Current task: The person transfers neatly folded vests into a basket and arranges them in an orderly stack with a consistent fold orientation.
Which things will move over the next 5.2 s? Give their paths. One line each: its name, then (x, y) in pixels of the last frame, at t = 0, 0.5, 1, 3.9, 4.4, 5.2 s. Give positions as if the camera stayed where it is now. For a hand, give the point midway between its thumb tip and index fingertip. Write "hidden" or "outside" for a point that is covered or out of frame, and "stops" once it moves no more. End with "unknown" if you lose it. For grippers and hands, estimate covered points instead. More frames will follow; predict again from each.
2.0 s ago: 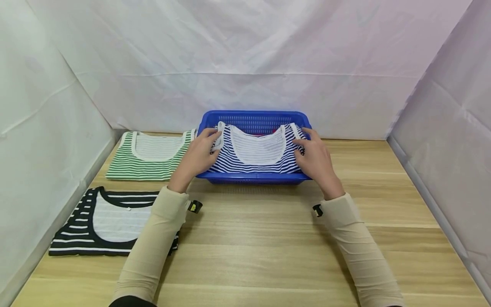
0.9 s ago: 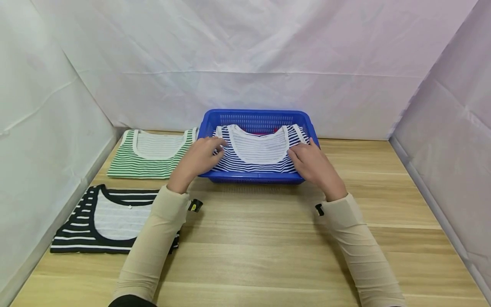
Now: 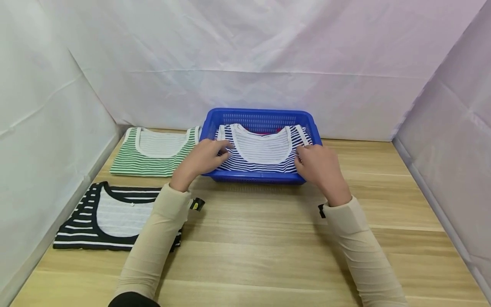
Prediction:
black vest with white stripes: (119, 218) (119, 218) (119, 218) (131, 226) (150, 218) (160, 210)
right hand: (301, 160) (298, 156) (279, 160) (171, 215) (192, 204) (199, 202)

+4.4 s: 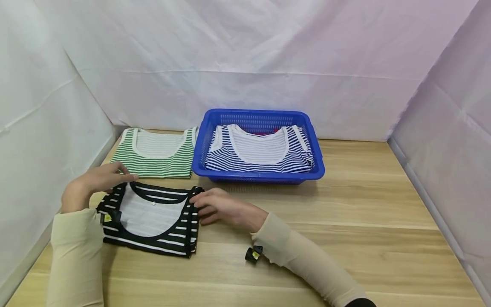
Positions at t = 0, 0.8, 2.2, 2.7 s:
black vest with white stripes: (147, 219) (157, 211) (152, 196) (178, 168)
left hand: (128, 177) (121, 190) (120, 174) (135, 151)
right hand: (189, 205) (197, 202) (185, 196) (213, 164)

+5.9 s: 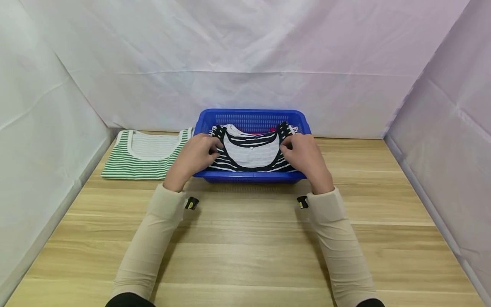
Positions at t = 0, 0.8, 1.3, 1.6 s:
left hand: (219, 151) (220, 152) (212, 141) (195, 134)
right hand: (281, 147) (276, 151) (269, 141) (258, 140)

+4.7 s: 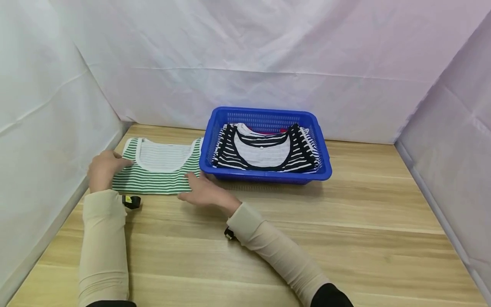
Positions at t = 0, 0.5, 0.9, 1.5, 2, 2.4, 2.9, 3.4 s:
green and white striped vest: (158, 168) (156, 173) (153, 173) (152, 176) (153, 174) (148, 168) (150, 153) hidden
left hand: (122, 163) (120, 163) (119, 167) (117, 158) (121, 160) (113, 150) (112, 137) unknown
right hand: (180, 182) (184, 174) (184, 175) (182, 175) (178, 175) (173, 170) (181, 151) unknown

